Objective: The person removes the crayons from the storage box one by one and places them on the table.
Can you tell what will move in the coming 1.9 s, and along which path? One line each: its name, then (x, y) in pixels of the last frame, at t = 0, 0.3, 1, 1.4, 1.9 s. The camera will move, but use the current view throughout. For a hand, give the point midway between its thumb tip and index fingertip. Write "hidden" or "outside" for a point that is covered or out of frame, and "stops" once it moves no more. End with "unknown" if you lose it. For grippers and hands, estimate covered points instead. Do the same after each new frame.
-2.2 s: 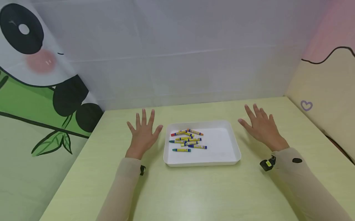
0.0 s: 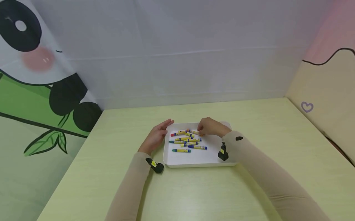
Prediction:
peach crayon: (195, 132) (195, 132) (200, 126) (214, 119) (236, 119)
right hand: (193, 133) (193, 134) (200, 128) (213, 121) (234, 123)

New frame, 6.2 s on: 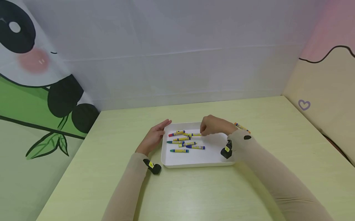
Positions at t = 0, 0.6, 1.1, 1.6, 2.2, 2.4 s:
yellow-green crayon: (196, 134) (215, 124) (235, 121) (244, 124) stops
right hand: (196, 134) (215, 125) (234, 124) (243, 127) stops

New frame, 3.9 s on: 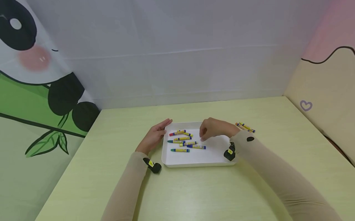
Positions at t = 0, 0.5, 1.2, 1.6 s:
blue crayon: (196, 147) (196, 146) (203, 139) (214, 126)
right hand: (196, 140) (195, 148) (203, 140) (214, 128)

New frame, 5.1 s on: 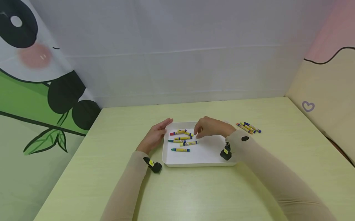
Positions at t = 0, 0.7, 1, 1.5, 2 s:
pale yellow crayon: (189, 143) (188, 144) (189, 143) (197, 131) (214, 120)
right hand: (191, 137) (188, 143) (189, 142) (198, 131) (214, 121)

